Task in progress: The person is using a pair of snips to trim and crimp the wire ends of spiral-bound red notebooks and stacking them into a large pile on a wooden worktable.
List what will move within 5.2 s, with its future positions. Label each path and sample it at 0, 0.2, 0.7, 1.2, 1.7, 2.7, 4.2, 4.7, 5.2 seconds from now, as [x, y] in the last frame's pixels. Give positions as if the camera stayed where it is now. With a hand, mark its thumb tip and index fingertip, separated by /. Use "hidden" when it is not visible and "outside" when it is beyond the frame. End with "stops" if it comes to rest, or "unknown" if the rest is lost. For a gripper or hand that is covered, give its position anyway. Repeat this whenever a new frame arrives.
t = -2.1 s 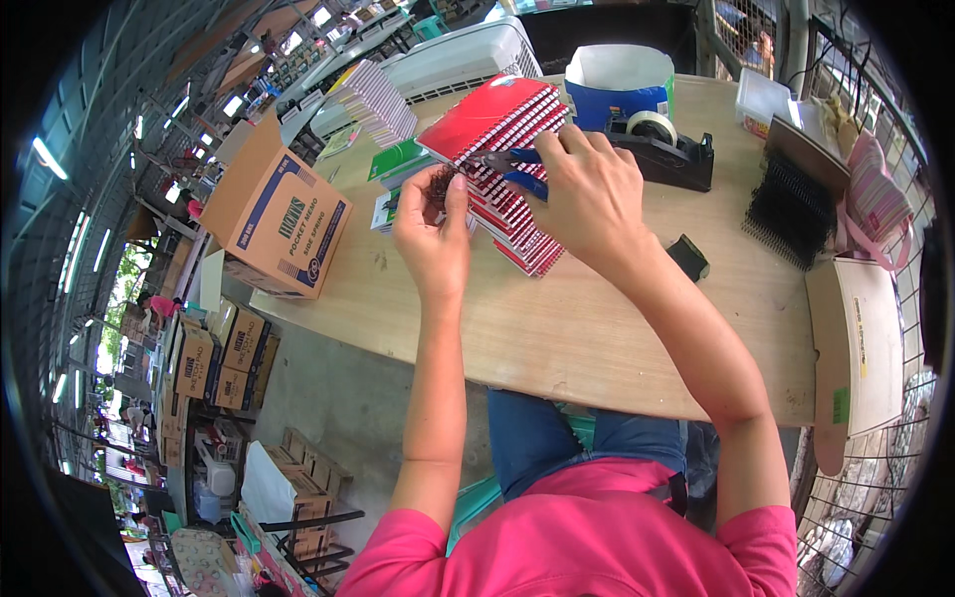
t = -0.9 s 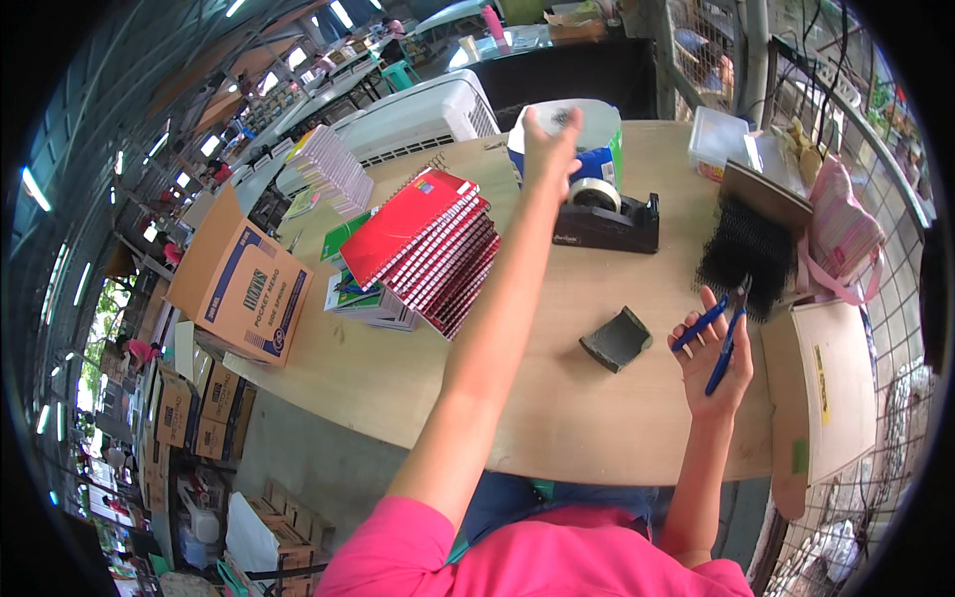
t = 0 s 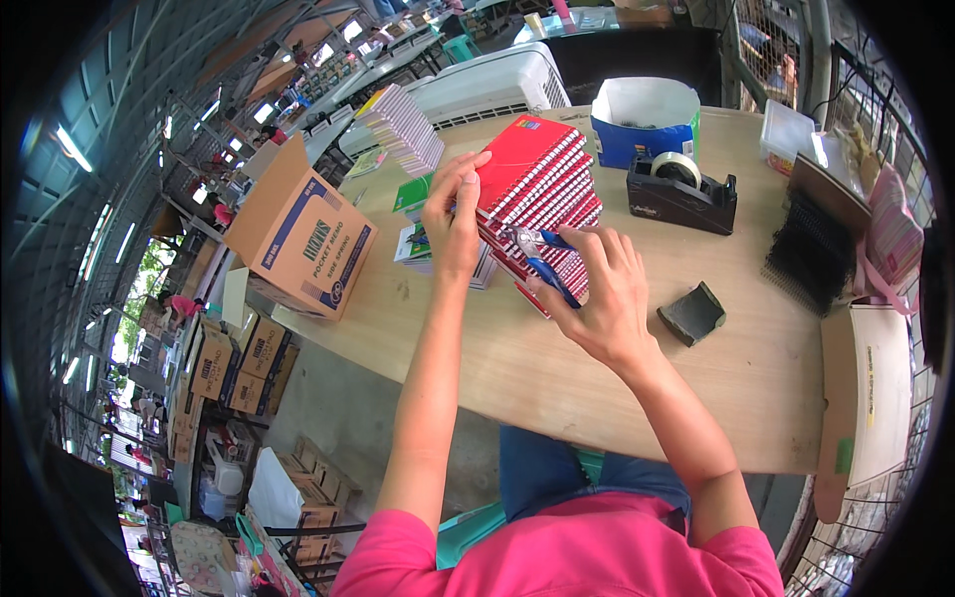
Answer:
blue-handled snips: [540, 254] [531, 248] [527, 257] [529, 259] [529, 263] [537, 268] [543, 282] [547, 287] [557, 292]
right hand: [540, 283]/[563, 236] [530, 278]/[554, 234] [525, 277]/[546, 257] [531, 275]/[544, 257] [530, 285]/[549, 253] [538, 283]/[549, 276] [542, 302]/[563, 274] [546, 309]/[564, 279] [550, 315]/[573, 280]

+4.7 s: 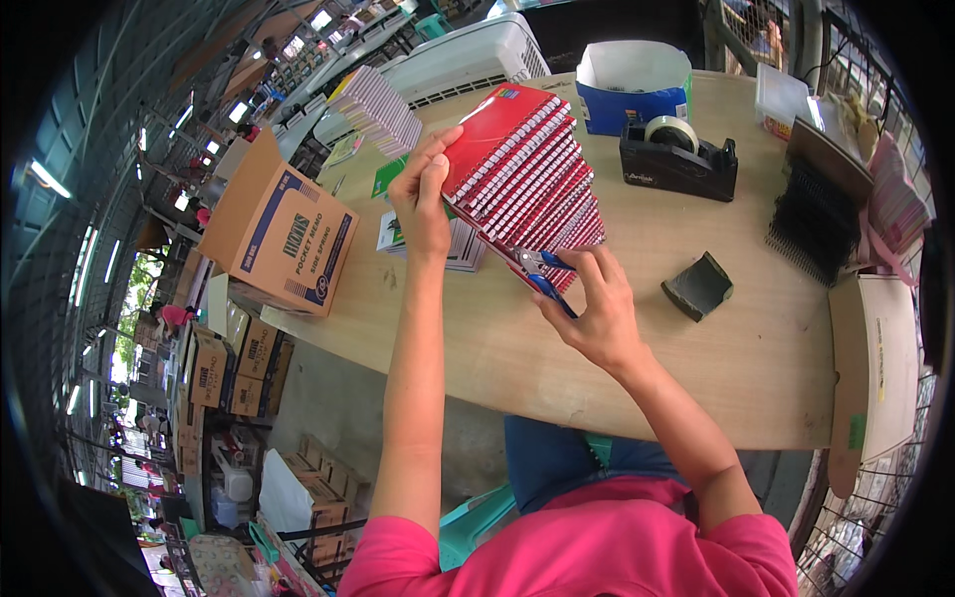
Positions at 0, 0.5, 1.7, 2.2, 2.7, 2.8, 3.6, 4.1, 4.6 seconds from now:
blue-handled snips: [543, 269] [554, 274] [542, 278] [551, 274] [554, 271] [553, 269] [569, 273] [557, 273] [555, 288]
left hand: [440, 157]/[455, 132] [435, 155]/[452, 132] [421, 151]/[438, 125] [423, 148]/[439, 123] [429, 150]/[447, 125] [430, 150]/[447, 125] [425, 150]/[444, 121] stops
right hand: [543, 292]/[562, 258] [549, 298]/[571, 259] [540, 296]/[559, 275] [552, 293]/[573, 262] [557, 295]/[570, 258] [557, 291]/[569, 253] [565, 287]/[575, 279] [557, 294]/[572, 265] [560, 308]/[575, 274]

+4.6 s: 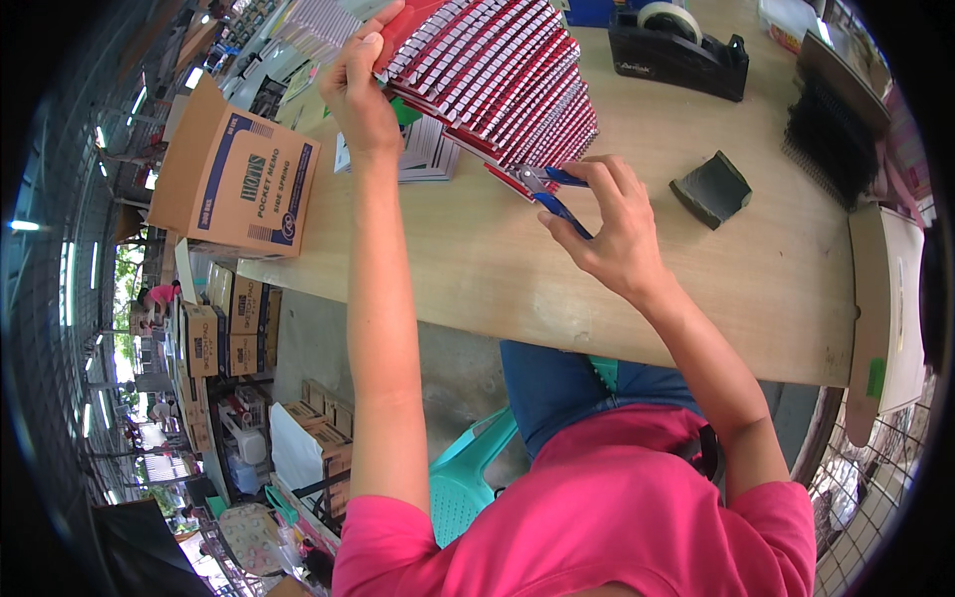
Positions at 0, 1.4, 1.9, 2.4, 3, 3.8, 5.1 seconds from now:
blue-handled snips: [546, 188] [553, 186] [552, 189] [554, 191] [558, 186] [565, 188] [569, 186]

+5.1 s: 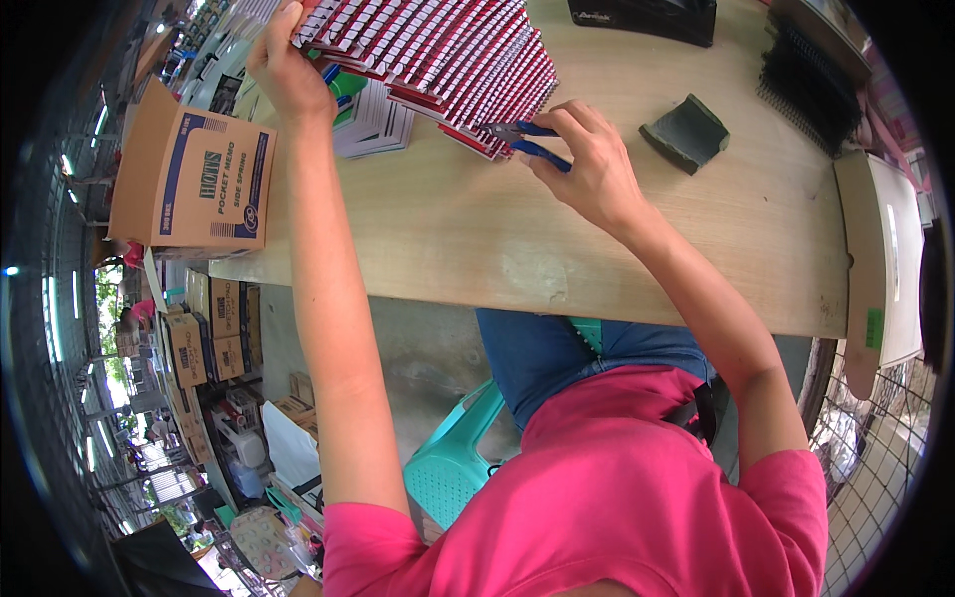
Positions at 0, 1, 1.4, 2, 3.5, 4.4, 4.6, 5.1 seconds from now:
blue-handled snips: [527, 139] [528, 146] [521, 153] [531, 168] [546, 165] [537, 164] [531, 170] [543, 161]
right hand: [528, 156]/[538, 125] [528, 165]/[536, 137] [523, 167]/[532, 154] [522, 160]/[531, 162] [537, 163]/[554, 165] [543, 184]/[550, 152] [541, 191]/[546, 161] [549, 174]/[559, 153]

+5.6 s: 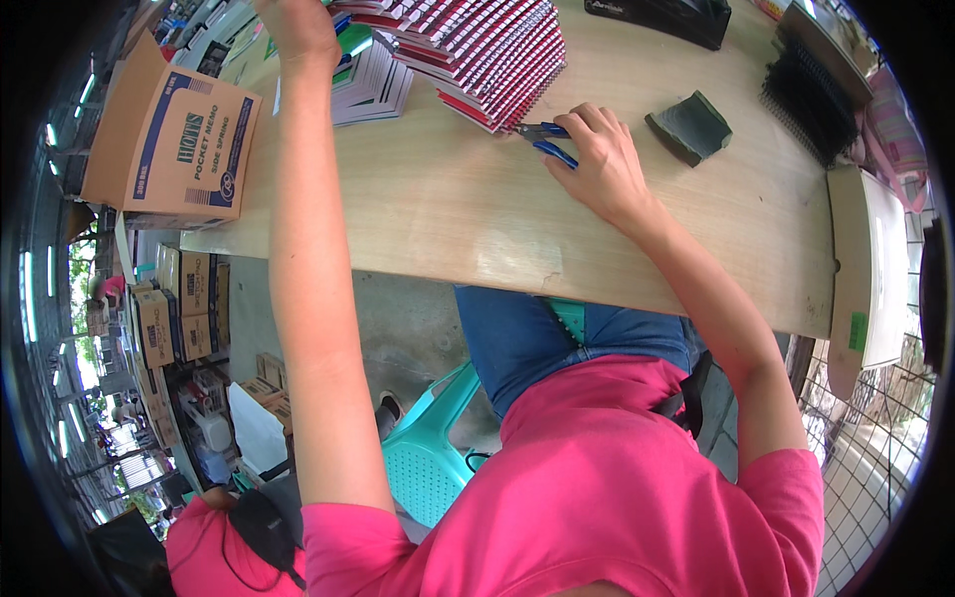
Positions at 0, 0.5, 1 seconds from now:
right hand: [553, 156]/[560, 127] [555, 131]/[565, 124] [545, 144]/[559, 134]

